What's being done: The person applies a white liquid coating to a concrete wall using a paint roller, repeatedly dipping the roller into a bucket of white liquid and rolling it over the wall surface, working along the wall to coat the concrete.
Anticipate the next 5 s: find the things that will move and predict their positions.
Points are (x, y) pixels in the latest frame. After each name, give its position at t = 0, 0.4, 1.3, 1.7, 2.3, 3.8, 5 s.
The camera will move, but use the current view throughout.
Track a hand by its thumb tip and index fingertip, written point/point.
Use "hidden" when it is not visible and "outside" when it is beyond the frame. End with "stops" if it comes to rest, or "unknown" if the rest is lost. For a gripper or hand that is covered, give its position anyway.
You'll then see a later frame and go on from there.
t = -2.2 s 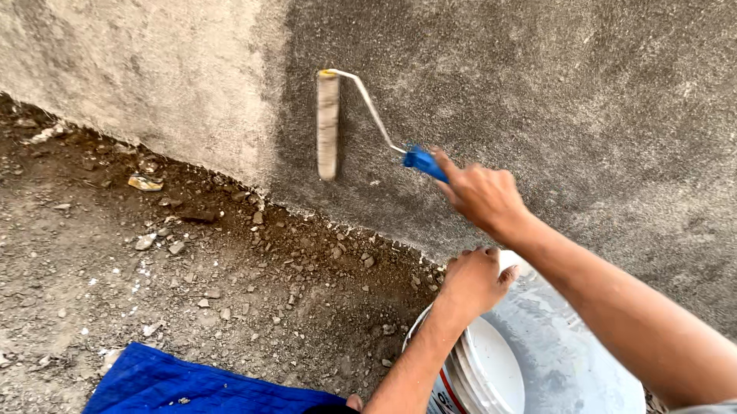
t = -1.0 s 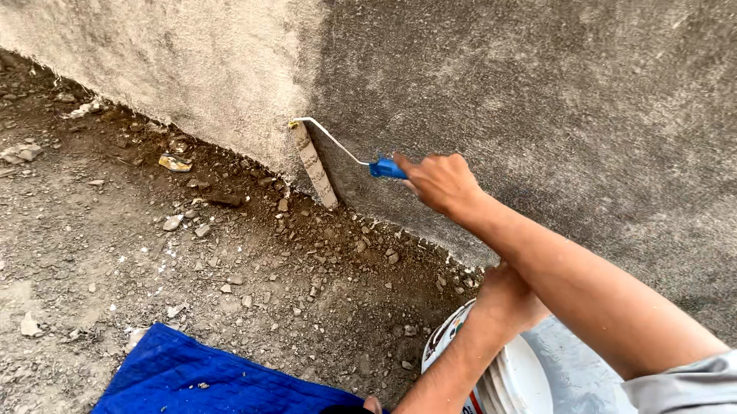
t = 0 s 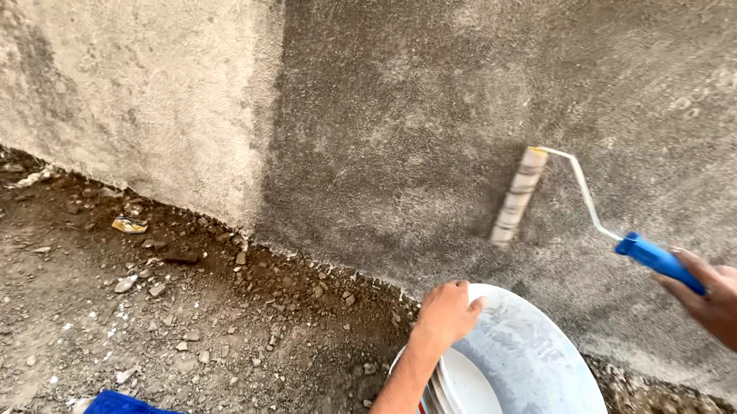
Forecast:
paint roller with blue handle: (591, 209) (405, 125) (499, 103) (328, 36) (549, 83) (601, 368) (632, 369)
left hand: (482, 301)/(463, 294) (483, 302)/(462, 297) (487, 301)/(465, 296) (489, 301)/(467, 294) (484, 299)/(465, 291) (438, 308)/(409, 286) (478, 306)/(432, 250)
right hand: (649, 276)/(666, 247) (464, 183)/(471, 154) (558, 169)/(570, 129) (390, 81)/(392, 41) (625, 156)/(634, 121) outside (605, 413)/outside

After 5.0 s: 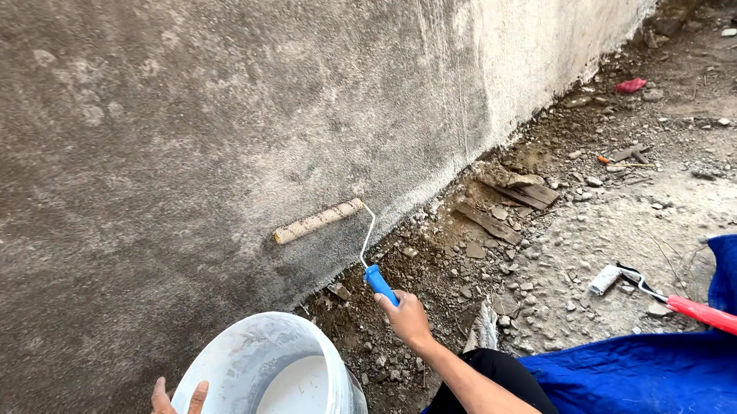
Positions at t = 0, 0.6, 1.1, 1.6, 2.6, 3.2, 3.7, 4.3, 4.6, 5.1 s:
paint roller with blue handle: (366, 241) (398, 229) (395, 209) (318, 215) (181, 153) (364, 257) (342, 239) (207, 262) (137, 278) (333, 228)
left hand: (211, 355)/(147, 354) (214, 366)/(159, 371) (213, 372)/(166, 372) (215, 368)/(173, 367) (219, 366)/(180, 365) (218, 364)/(177, 362) (215, 371)/(179, 369) stops
right hand: (374, 293)/(382, 307) (401, 275)/(401, 290) (404, 267)/(405, 278) (351, 274)/(357, 254) (231, 231)/(239, 196) (379, 303)/(384, 288) (367, 307)/(370, 284) (279, 296)/(269, 268) (231, 296)/(215, 271) (381, 272)/(381, 246)

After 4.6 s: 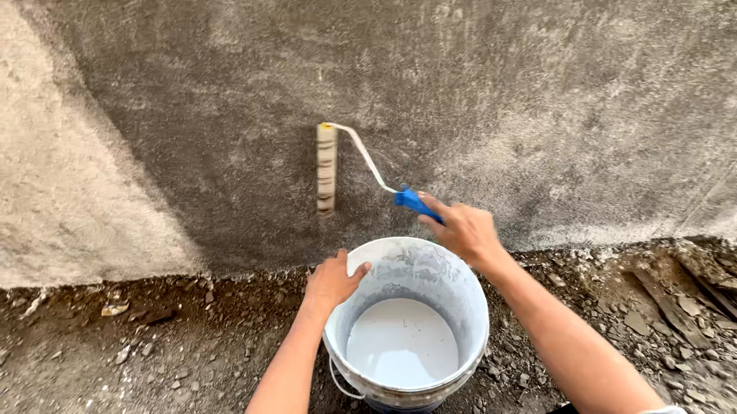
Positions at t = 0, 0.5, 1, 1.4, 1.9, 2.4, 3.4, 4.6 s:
paint roller with blue handle: (371, 164) (514, 219) (540, 224) (475, 187) (429, 152) (428, 155) outside outside
left hand: (369, 266)/(342, 252) (369, 266)/(341, 249) (369, 266)/(341, 236) (372, 261)/(342, 234) (416, 226)/(421, 245) (425, 213)/(430, 239) (413, 65)/(407, 112) (372, 66)/(376, 109)
right hand: (424, 221)/(423, 194) (539, 285)/(550, 262) (535, 302)/(546, 282) (482, 275)/(492, 250) (429, 220)/(429, 212) (472, 240)/(471, 232) (448, 261)/(466, 237) (446, 262)/(465, 238)

